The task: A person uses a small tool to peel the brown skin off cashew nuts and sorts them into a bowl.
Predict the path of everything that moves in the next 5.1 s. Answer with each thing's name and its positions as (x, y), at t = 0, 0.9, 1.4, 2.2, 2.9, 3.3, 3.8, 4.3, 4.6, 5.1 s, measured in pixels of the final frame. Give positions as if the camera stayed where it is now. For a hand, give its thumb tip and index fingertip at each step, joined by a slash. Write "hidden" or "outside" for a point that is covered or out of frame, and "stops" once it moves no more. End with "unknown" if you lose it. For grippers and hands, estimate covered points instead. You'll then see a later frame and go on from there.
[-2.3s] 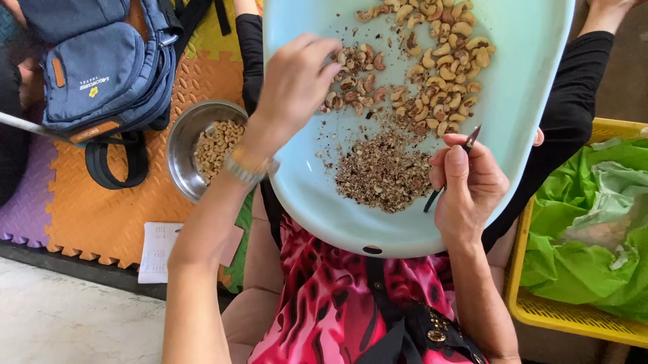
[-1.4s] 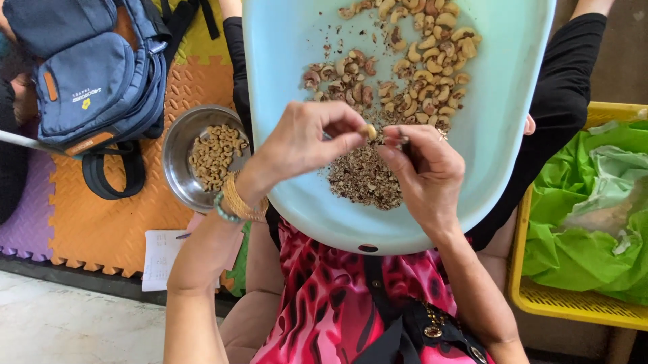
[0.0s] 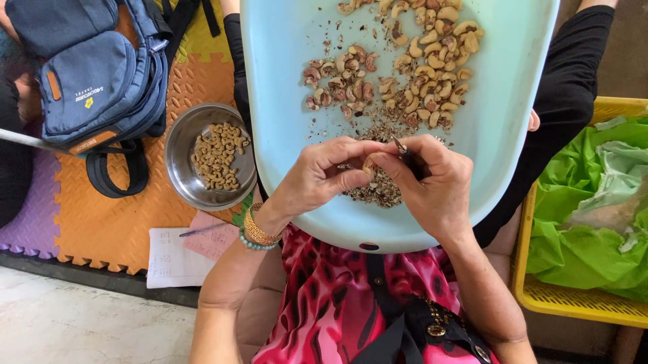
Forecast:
small black-handled peeling knife: (408, 156) (399, 187) (401, 185) (402, 183) (407, 176) (404, 175) (401, 173) (403, 172) (398, 169) (398, 172)
cashew nut: (369, 164) (352, 157) (351, 158) (346, 161) (353, 161) (351, 161) (350, 155) stops
left hand: (369, 178)/(380, 145) (346, 173)/(358, 142) (345, 174)/(354, 146) (342, 176)/(352, 146) (347, 176)/(357, 146) (347, 176)/(357, 148) (346, 169)/(358, 142) (345, 165)/(357, 139) (344, 163)/(358, 138) (340, 162)/(356, 138)
right hand: (383, 153)/(388, 150) (370, 179)/(362, 168) (370, 178)/(363, 169) (370, 178)/(366, 164) (382, 169)/(371, 158) (379, 168)/(372, 158) (377, 162)/(369, 155) (379, 160)/(369, 149) (377, 157)/(366, 157) (375, 157)/(365, 152)

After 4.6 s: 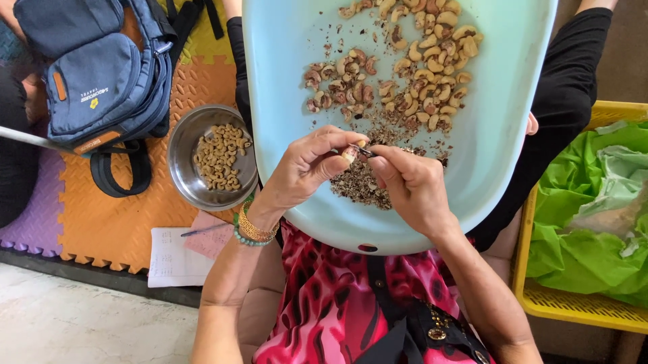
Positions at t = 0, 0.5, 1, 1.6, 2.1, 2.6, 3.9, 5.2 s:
left hand: (346, 163)/(360, 138) (342, 162)/(358, 138) (339, 156)/(360, 132) (345, 155)/(359, 128) (342, 160)/(354, 134) (338, 162)/(350, 137) (349, 165)/(353, 137) (335, 162)/(344, 132)
right hand: (378, 157)/(367, 157) (376, 157)/(367, 152) (372, 159)/(357, 157) (372, 167)/(362, 152) (366, 168)/(361, 154) (374, 168)/(367, 155) (372, 164)/(366, 153) (370, 172)/(362, 155)

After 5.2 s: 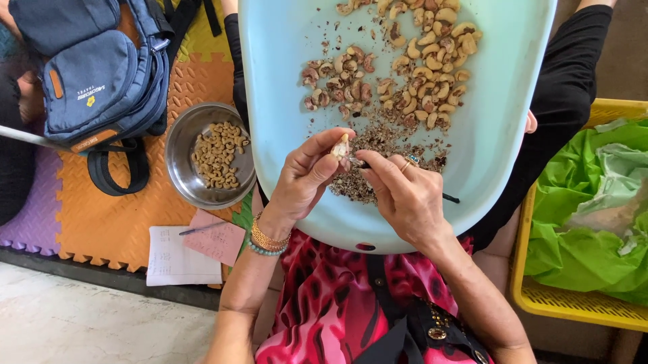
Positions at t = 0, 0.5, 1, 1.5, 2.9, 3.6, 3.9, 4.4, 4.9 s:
small black-handled peeling knife: (403, 180) (401, 177) (407, 172) (417, 164) (399, 177) (400, 180) (402, 180) (402, 178) (409, 168)
cashew nut: (341, 147) (341, 147) (340, 148) (341, 154) (341, 155) (339, 148) (340, 148) (341, 150) (352, 170)
left hand: (335, 160)/(343, 130) (335, 158)/(347, 131) (334, 158)/(350, 134) (330, 162)/(353, 142) (338, 163)/(342, 141) (334, 158)/(339, 144) (334, 158)/(339, 146) (334, 158)/(339, 146) (346, 176)/(353, 165)
right hand: (370, 170)/(361, 153) (369, 166)/(362, 150) (373, 161)/(364, 145) (386, 152)/(375, 135) (367, 164)/(360, 150) (366, 170)/(357, 155) (367, 170)/(358, 156) (370, 170)/(360, 156) (379, 158)/(367, 143)

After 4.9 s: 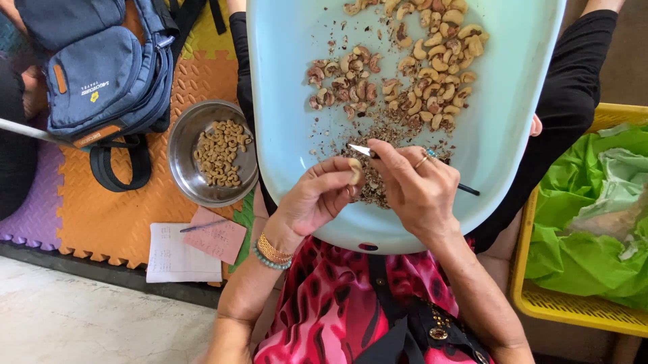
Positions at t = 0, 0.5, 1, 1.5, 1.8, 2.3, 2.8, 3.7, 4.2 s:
small black-handled peeling knife: (413, 169) (405, 178) (406, 178) (391, 169) (388, 164) (390, 180) (390, 180) (404, 172) (396, 180)
cashew nut: (355, 170) (346, 160) (348, 163) (357, 173) (354, 165) (339, 152) (337, 151) (341, 155) (336, 152)
left hand: (349, 175)/(356, 165) (336, 167)/(343, 155) (339, 169)/(348, 158) (349, 176)/(359, 165) (354, 174)/(358, 158) (339, 161)/(339, 146) (336, 158)/(337, 147) (338, 161)/(343, 151) (334, 159)/(335, 146)
right hand: (383, 158)/(372, 142) (371, 174)/(361, 160) (371, 173)/(363, 159) (361, 164)/(357, 156) (369, 159)/(366, 160) (367, 171)/(360, 157) (365, 170)/(359, 157) (379, 156)/(373, 144) (366, 167)/(361, 155)

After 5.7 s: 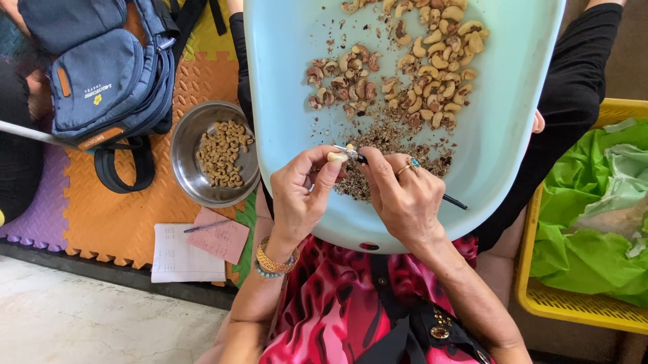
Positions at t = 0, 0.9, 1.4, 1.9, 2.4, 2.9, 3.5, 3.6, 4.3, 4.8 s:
small black-handled peeling knife: (400, 177) (387, 172) (389, 172) (385, 178) (397, 182) (396, 181) (402, 176) (396, 169) (397, 183) (395, 181)
left hand: (336, 161)/(339, 153) (344, 164)/(349, 145) (357, 180)/(350, 147) (348, 170)/(351, 151) (337, 167)/(340, 150) (335, 165)/(335, 148) (340, 172)/(343, 157) stops
right hand: (369, 166)/(364, 149) (362, 164)/(362, 159) (365, 163)/(365, 160) (361, 172)/(359, 160) (366, 175)/(361, 163) (365, 174)/(361, 163) (379, 163)/(368, 154) (380, 157)/(368, 147) (366, 174)/(358, 163) (363, 171)/(356, 162)

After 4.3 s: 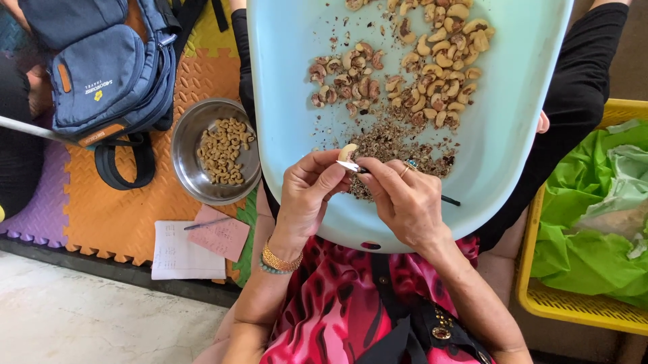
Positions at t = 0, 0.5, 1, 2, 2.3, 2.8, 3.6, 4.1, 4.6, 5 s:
small black-handled peeling knife: (398, 183) (396, 181) (392, 180) (393, 182) (393, 180) (404, 170) (405, 178) stops
right hand: (367, 173)/(359, 162) (364, 171)/(357, 162) (364, 171)/(356, 163) (360, 173)/(357, 165) (360, 171)/(357, 162) (380, 154)/(370, 147) (374, 172)/(366, 160) (366, 180)/(361, 173) stops

